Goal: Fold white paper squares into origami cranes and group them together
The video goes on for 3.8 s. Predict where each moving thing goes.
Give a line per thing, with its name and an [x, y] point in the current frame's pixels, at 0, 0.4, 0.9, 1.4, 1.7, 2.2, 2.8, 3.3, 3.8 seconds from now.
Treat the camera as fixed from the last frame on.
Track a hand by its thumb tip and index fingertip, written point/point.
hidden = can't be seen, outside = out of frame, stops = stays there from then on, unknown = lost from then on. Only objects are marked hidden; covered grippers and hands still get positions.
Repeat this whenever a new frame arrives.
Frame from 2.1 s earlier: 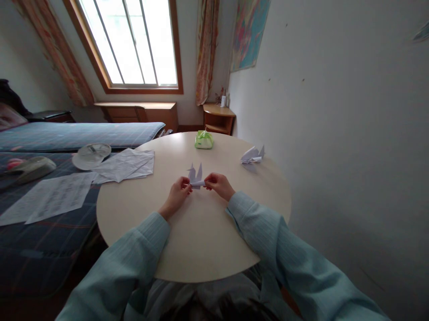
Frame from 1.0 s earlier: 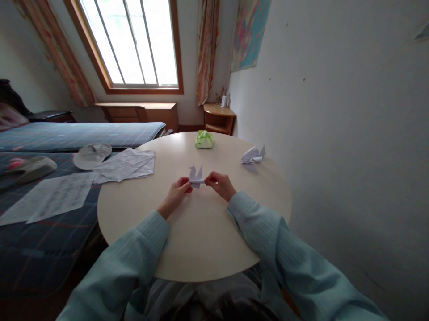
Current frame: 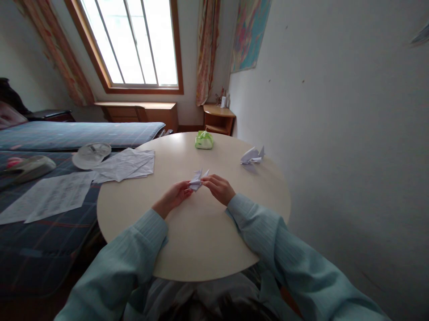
right hand: [206, 184]/[200, 187] [209, 177]/[205, 175] [213, 172]/[208, 170] [207, 177]/[206, 176] [204, 181]/[204, 177] [205, 178]/[206, 177] [205, 180]/[205, 177] stops

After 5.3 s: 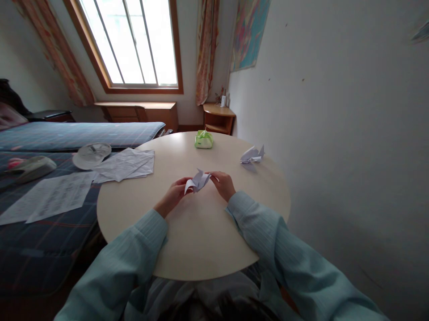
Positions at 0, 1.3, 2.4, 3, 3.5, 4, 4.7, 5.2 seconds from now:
right hand: [208, 177]/[203, 175] [206, 185]/[209, 188] [207, 176]/[209, 175] [204, 181]/[202, 180] [203, 183]/[203, 185] [205, 180]/[205, 183] [204, 181]/[207, 183] [209, 173]/[206, 183]

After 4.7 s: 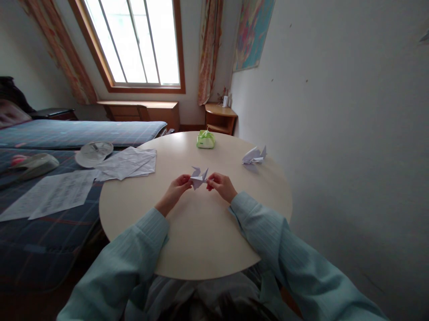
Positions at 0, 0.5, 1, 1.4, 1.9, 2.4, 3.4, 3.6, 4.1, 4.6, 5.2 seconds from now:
right hand: [206, 181]/[208, 183] [211, 173]/[208, 183] [205, 183]/[204, 179] [206, 183]/[204, 185] [203, 184]/[205, 176] [205, 182]/[205, 182] [209, 178]/[210, 181] [209, 179]/[210, 180] [209, 180]/[210, 181] [209, 174]/[207, 179] [202, 188]/[203, 181]

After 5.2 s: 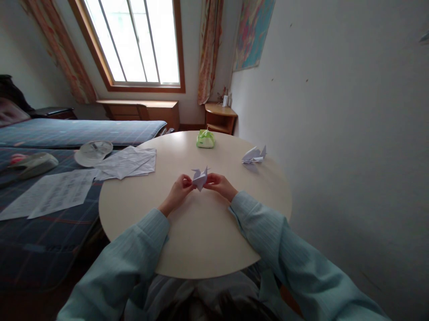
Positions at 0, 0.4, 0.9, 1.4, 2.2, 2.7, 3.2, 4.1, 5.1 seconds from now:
white origami crane: [200, 180] [198, 176] [198, 176] [198, 177] [200, 179] [201, 177] [211, 173] [273, 165] [262, 166]
left hand: [197, 185]/[191, 182] [194, 183]/[188, 181] [193, 181]/[186, 180] [192, 179]/[187, 179] [195, 183]/[192, 180] [197, 184]/[194, 181] [191, 180]/[190, 177] stops
right hand: [203, 187]/[203, 180] [210, 173]/[214, 172] [204, 182]/[205, 181] [207, 185]/[203, 188] [217, 177]/[209, 170] [214, 174]/[208, 172] [217, 169]/[218, 170] [281, 165]/[282, 165] [275, 165]/[278, 164]

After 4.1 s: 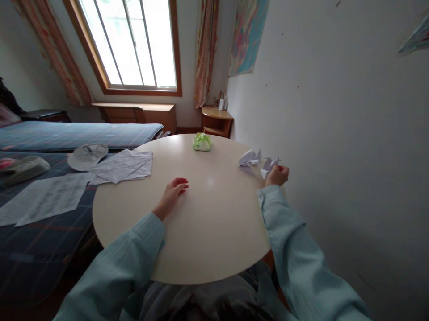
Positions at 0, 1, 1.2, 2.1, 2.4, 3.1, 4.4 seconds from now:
white origami crane: [268, 168] [258, 169] stops
creased white paper square: [125, 166] [125, 166] [125, 166] [125, 166] [122, 167] [124, 166] [204, 184]
left hand: [187, 184]/[187, 181] [187, 184]/[187, 182] [186, 184]/[187, 181] [134, 177]/[128, 175] [125, 181]/[124, 175] [123, 181]/[127, 174] [181, 201]/[190, 201]
right hand: [276, 168]/[277, 167] [271, 168]/[273, 166] [272, 165]/[274, 160] [225, 180]/[223, 181] [224, 180]/[223, 181] [225, 180]/[223, 181] [223, 179]/[225, 173]

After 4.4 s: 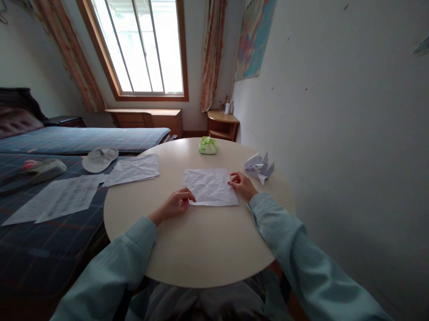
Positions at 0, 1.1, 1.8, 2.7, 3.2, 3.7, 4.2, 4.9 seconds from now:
creased white paper square: [210, 187] [205, 193] [205, 188] [205, 190] [205, 190] [205, 190] [206, 198] [203, 199]
left hand: [187, 204]/[196, 204] [194, 190]/[190, 184] [189, 188]/[179, 171] [185, 192]/[186, 191] [185, 190]/[185, 190] [185, 190]/[188, 189] [180, 191]/[186, 192] [176, 189]/[184, 192]
right hand: [228, 182]/[230, 176] [220, 186]/[225, 174] [221, 181]/[221, 179] [224, 188]/[223, 187] [224, 188]/[222, 187] [224, 188]/[222, 187] [225, 189]/[221, 190] [226, 188]/[219, 192]

